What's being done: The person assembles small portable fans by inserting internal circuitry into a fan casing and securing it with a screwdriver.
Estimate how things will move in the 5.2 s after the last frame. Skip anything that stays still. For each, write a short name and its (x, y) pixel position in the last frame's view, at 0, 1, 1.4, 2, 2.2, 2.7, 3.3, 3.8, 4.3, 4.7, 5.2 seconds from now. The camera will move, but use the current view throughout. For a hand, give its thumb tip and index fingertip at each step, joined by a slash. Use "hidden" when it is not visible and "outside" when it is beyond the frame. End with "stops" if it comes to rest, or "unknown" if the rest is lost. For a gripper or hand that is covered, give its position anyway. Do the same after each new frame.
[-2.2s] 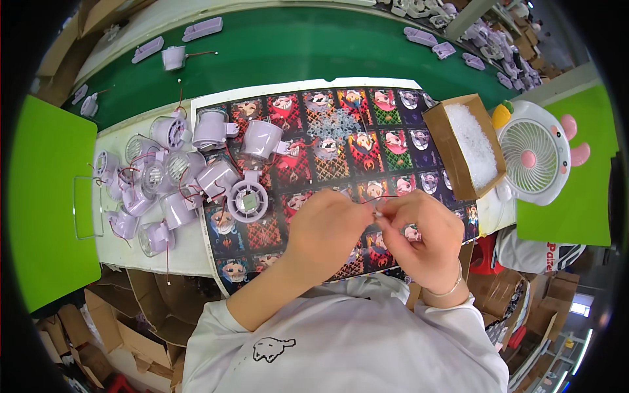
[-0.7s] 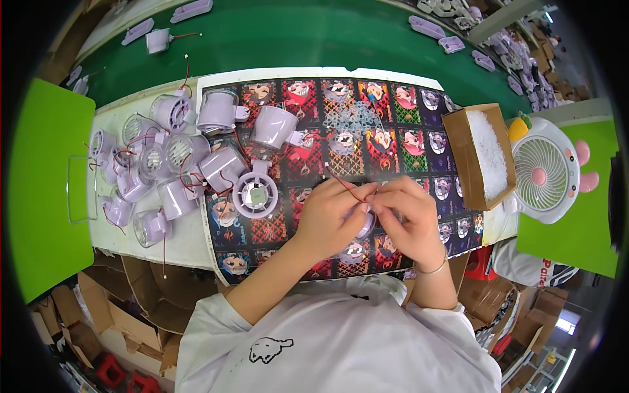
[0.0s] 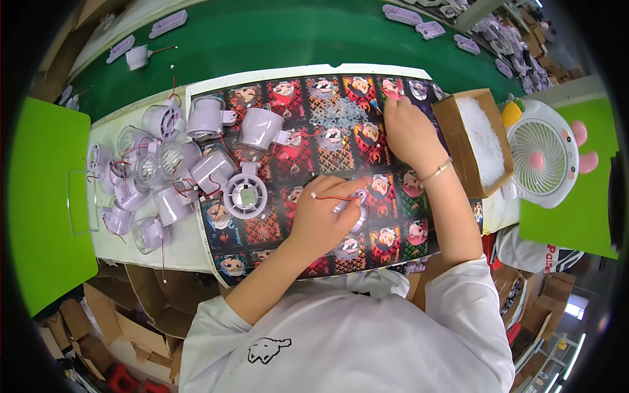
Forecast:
lilac fan casing with wires: (354, 211) (359, 214) (363, 213) (365, 206) (365, 204) (367, 207) (387, 169) (364, 34) (292, 31) stops
lilac fan casing with wires: (261, 129) (261, 129) (261, 129) (261, 129) (261, 129) (261, 129) (261, 129) (255, 123) (300, 136) hidden hidden
small blue-handled screwdriver: hidden (389, 233) (391, 227) (390, 234) (392, 228) (409, 171) (449, 152) stops
left hand: (352, 202)/(364, 182) (350, 197)/(362, 178) (351, 192)/(358, 177) (355, 194)/(361, 181) (355, 193)/(360, 179) (350, 190)/(356, 183) (355, 195)/(360, 163) (299, 154)/(302, 134) (269, 146)/(270, 150) (338, 209)/(344, 204) (362, 219)/(371, 201)
right hand: (394, 123)/(394, 114) (370, 215)/(374, 209) (368, 209)/(375, 204) (367, 216)/(374, 212) (371, 208)/(378, 204) (390, 180)/(389, 171) (367, 216)/(378, 170) (368, 53)/(371, 22) (344, 145)/(343, 139) (361, 161)/(357, 156) (386, 214)/(387, 205)

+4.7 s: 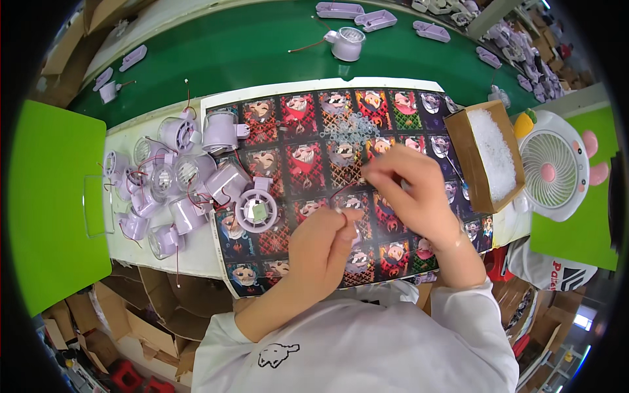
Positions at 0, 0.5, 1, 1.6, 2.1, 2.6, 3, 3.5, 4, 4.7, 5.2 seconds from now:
small blue-handled screwdriver: (457, 173) (457, 173) (457, 173) (457, 173) (431, 182) (405, 191) (385, 197) hidden hidden (380, 145) (380, 145)
left hand: (347, 225)/(354, 220) (371, 234)/(380, 218) (365, 222)/(371, 204) (351, 211)/(365, 187) (351, 211)/(365, 186) (358, 212)/(365, 185) (356, 205)/(364, 185) (351, 215)/(360, 193) (347, 240)/(349, 235) (365, 234)/(371, 218) (370, 241)/(377, 226)
right hand: (371, 178)/(368, 173) (394, 232)/(394, 223) (400, 221)/(401, 218) (371, 214)/(364, 200) (417, 199)/(420, 191) (373, 221)/(372, 208) (385, 202)/(383, 197) (366, 244)/(370, 206) (366, 154)/(373, 151) (384, 233)/(388, 225) (391, 239)/(393, 232)

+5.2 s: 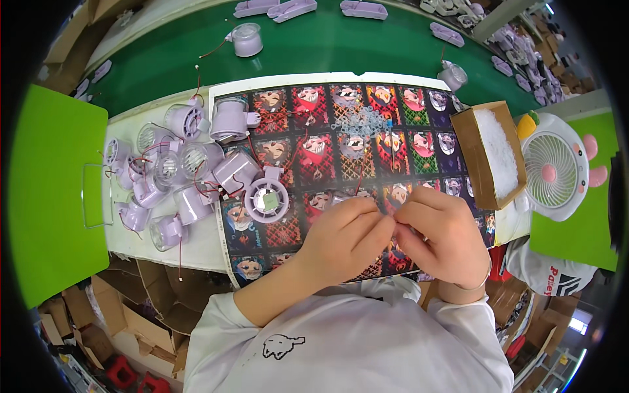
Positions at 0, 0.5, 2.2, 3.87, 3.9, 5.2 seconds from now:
lilac fan casing with wires: hidden (364, 211) (362, 210) (345, 86) (339, 67) (312, 52)
lilac fan casing with wires: (452, 77) (452, 77) (452, 77) (452, 77) (452, 77) (357, 230)
small blue-handled screwdriver: (391, 139) (391, 139) (368, 194) hidden hidden (464, 169)
left hand: (379, 234)/(387, 218) (351, 209)/(355, 179) (356, 201)/(361, 178) (312, 198)/(287, 159) (318, 201)/(299, 166) (355, 242)/(365, 223)
right hand: (401, 231)/(403, 224) (372, 205)/(370, 192) (376, 205)/(371, 193) (329, 116)/(331, 74) (325, 97)/(327, 62) (381, 231)/(384, 224)

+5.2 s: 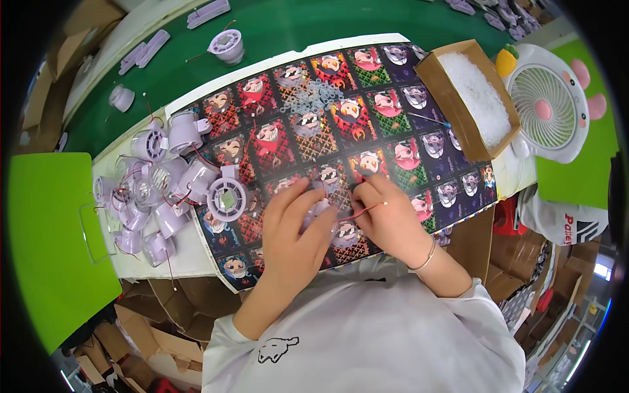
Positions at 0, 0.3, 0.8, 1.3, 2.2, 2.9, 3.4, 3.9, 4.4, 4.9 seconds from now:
lilac fan casing with wires: (316, 213) hidden hidden hidden (346, 209) (345, 206) (349, 204) (350, 202) (319, 194) hidden
small blue-handled screwdriver: (433, 121) (433, 121) (433, 121) (433, 121) hidden (353, 198) (349, 181) (350, 149) (350, 116) (349, 84)
left hand: (328, 224)/(331, 203) (343, 235)/(347, 216) (353, 236)/(360, 214) (356, 229)/(357, 216) (338, 199)/(350, 174) (339, 197)/(349, 173) (341, 190)/(347, 170) (338, 194)/(347, 171) (331, 211)/(335, 198) (351, 217)/(354, 187)
right hand: (360, 207)/(361, 199) (379, 227)/(383, 217) (371, 234)/(376, 218) (372, 226)/(376, 215) (412, 136)/(410, 126) (364, 203)/(360, 194) (370, 194)/(359, 185) (369, 210)/(373, 172) (352, 101)/(360, 96) (380, 196)/(378, 189)

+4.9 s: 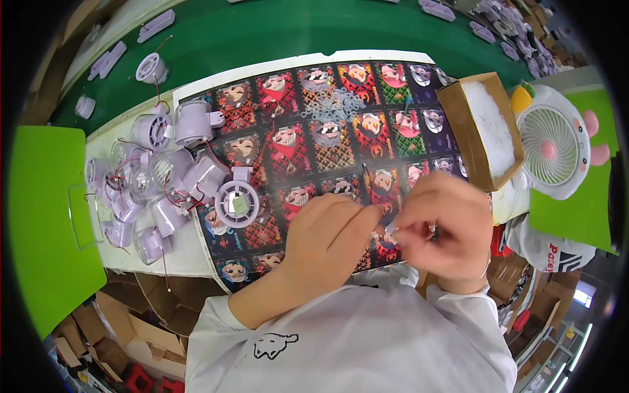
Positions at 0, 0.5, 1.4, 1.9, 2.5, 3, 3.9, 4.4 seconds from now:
lilac fan casing with wires: hidden hidden (356, 220) (358, 221) (357, 217) (358, 218) (386, 94) (329, 11)
small blue-handled screwdriver: (378, 100) (378, 100) (378, 100) (376, 148) (371, 207) (369, 194) hidden hidden
left hand: (366, 236)/(375, 209) (373, 231)/(383, 210) (349, 204)/(361, 180) (352, 204)/(366, 181) (351, 203)/(364, 180) (350, 197)/(360, 178) (305, 195)/(297, 180) (308, 198)/(305, 195)
right hand: (400, 221)/(402, 216) (399, 236)/(402, 224) (372, 205)/(365, 193) (390, 128)/(390, 123) (380, 219)/(375, 209) (387, 207)/(378, 190) (367, 113)/(370, 69) (371, 7)/(375, 4)

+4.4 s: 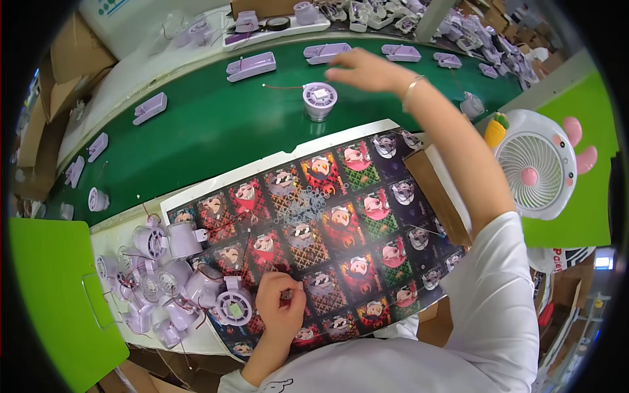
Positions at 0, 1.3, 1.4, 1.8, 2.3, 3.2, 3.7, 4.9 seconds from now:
lilac fan casing with wires: (472, 106) (335, 316) (335, 324) (345, 325) hidden hidden (365, 300) (363, 303)
small blue-handled screwdriver: hidden (431, 236) (431, 236) (431, 236) (431, 236) (431, 236) (431, 236) (407, 239)
left hand: (298, 285)/(295, 285) (330, 308)/(320, 282) (324, 306)/(324, 288) (335, 307)/(334, 299) (361, 313)/(368, 304) (381, 314)/(381, 304) (353, 299)/(354, 280) (354, 294)/(368, 274)
right hand: (332, 75)/(336, 66) (336, 317)/(328, 273) (340, 314)/(325, 280) (346, 225)/(346, 218) (381, 332)/(377, 331) (395, 321)/(395, 319) (403, 279)/(391, 282) (416, 241)/(420, 236)

